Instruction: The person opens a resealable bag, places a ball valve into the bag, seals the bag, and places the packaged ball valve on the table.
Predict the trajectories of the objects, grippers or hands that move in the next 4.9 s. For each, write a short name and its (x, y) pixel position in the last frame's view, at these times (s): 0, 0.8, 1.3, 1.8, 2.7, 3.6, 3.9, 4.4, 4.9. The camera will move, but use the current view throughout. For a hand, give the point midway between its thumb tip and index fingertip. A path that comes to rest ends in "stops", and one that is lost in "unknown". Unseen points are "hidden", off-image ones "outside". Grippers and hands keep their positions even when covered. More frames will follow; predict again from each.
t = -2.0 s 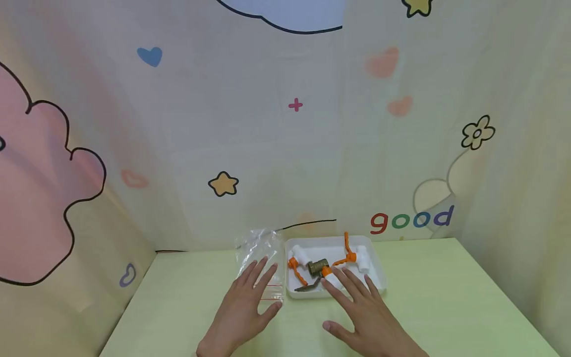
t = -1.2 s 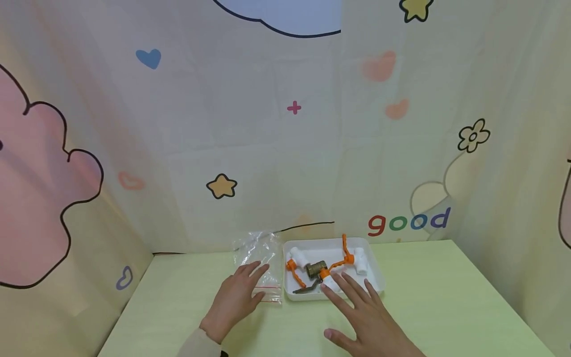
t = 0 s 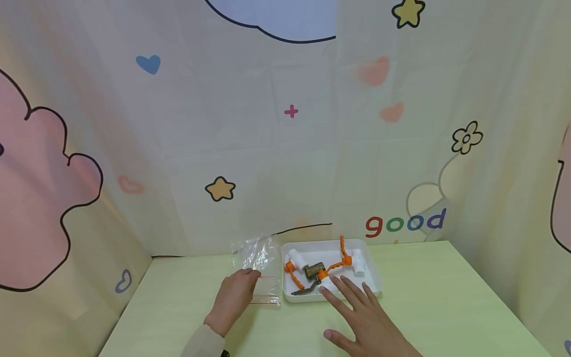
clear resealable bag with red zip line: (259, 261) (264, 255) (286, 258) (299, 261) (303, 263) (308, 267) (304, 269) (298, 296) (280, 302)
left hand: (261, 272) (262, 262) (276, 258) (291, 259) (298, 272) (288, 280) (290, 280) (286, 277) (271, 277)
right hand: (321, 301) (320, 286) (305, 272) (302, 262) (324, 269) (336, 277) (327, 282) (316, 290) (327, 271)

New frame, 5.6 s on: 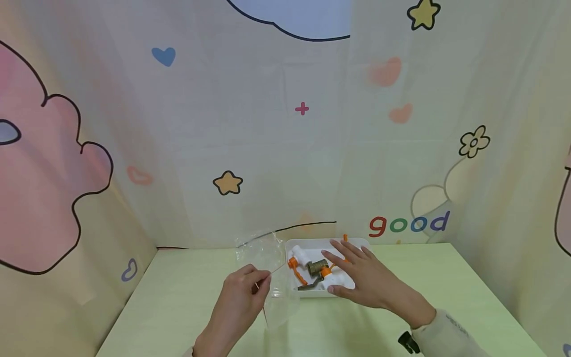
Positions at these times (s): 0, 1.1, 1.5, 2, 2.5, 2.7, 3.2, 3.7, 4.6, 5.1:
clear resealable bag with red zip line: (281, 298) (283, 303) (284, 305) (284, 304) (282, 304) (283, 305) (283, 305) (286, 303) (294, 298) (302, 297)
white ball valve with orange handle: (332, 278) (332, 278) (332, 278) (332, 280) (331, 282) (332, 281) (342, 278) (351, 261) (361, 257) (341, 276)
left hand: (273, 274) (277, 279) (278, 280) (279, 280) (279, 280) (278, 280) (278, 280) (282, 277) (287, 268) (293, 267)
right hand: (325, 264) (335, 263) (338, 264) (341, 269) (342, 268) (341, 265) (342, 254) (351, 236) (362, 221) (336, 233)

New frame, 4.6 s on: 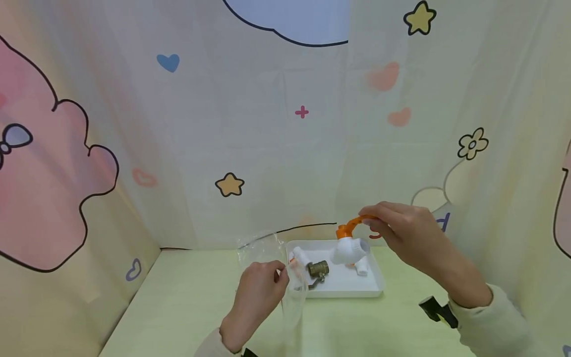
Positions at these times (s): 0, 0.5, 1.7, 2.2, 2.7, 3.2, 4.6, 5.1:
clear resealable bag with red zip line: (294, 297) (301, 296) (309, 296) (312, 300) (312, 304) (310, 303) (303, 293) (303, 294)
white ball valve with orange handle: (348, 246) (323, 260) (314, 289) (315, 302) (312, 310) (308, 309) (297, 299) (299, 302)
left hand: (287, 268) (293, 266) (300, 267) (301, 269) (304, 271) (302, 267) (291, 256) (295, 258)
right hand: (359, 220) (334, 232) (315, 266) (313, 278) (314, 283) (313, 283) (308, 305) (313, 294)

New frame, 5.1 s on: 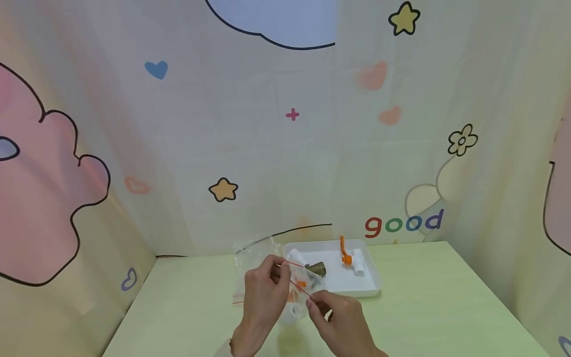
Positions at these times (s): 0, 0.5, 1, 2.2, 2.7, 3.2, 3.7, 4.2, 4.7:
clear resealable bag with red zip line: (298, 297) (303, 302) (312, 304) (318, 309) (310, 309) (312, 305) stops
white ball valve with orange handle: (294, 304) (302, 315) (319, 323) (323, 330) (312, 330) (317, 327) stops
left hand: (290, 260) (287, 264) (288, 263) (319, 280) (315, 277) (312, 273) (315, 274) (311, 277) (310, 277)
right hand: (308, 296) (316, 277) (321, 272) (325, 278) (319, 272) (316, 269) (317, 273) (320, 273) (322, 271)

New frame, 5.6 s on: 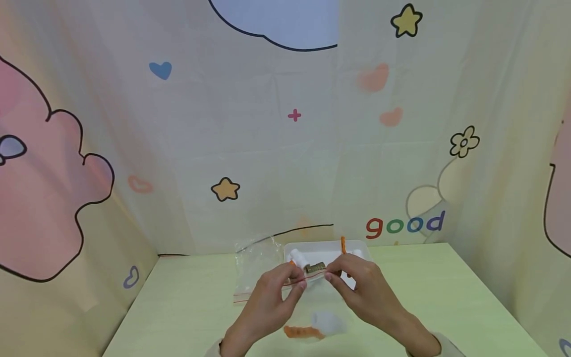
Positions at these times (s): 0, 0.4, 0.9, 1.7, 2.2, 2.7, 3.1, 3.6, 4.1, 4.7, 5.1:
white ball valve with orange handle: (321, 325) (324, 326) (326, 325) (328, 322) (327, 325) (325, 323) (328, 326) (329, 325) (327, 323) (329, 322) (333, 321)
left hand: (305, 279) (302, 279) (301, 279) (296, 280) (296, 279) (296, 279) (300, 282) (296, 282) (295, 282) (293, 281) (290, 283)
right hand: (325, 272) (327, 270) (328, 268) (333, 267) (332, 268) (333, 269) (332, 270) (334, 268) (335, 269) stops

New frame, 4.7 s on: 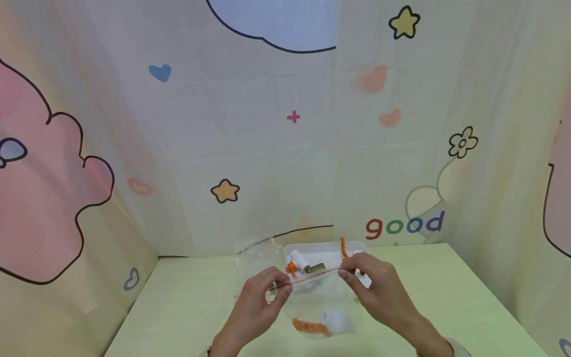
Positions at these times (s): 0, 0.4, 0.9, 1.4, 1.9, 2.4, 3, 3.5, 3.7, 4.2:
clear resealable bag with red zip line: (319, 302) (321, 302) (321, 302) (322, 302) (322, 302) (323, 302) (307, 305) (289, 321) (283, 330) (261, 342)
white ball valve with orange handle: (329, 322) (333, 322) (333, 322) (334, 322) (336, 321) (336, 321) (314, 324) (295, 339) (287, 346) hidden
left hand: (293, 282) (290, 284) (288, 284) (286, 285) (282, 286) (285, 286) (274, 283) (258, 295) (251, 302) (230, 326)
right hand: (338, 269) (338, 268) (340, 267) (341, 267) (344, 267) (343, 267) (337, 273) (323, 290) (315, 299) (298, 323)

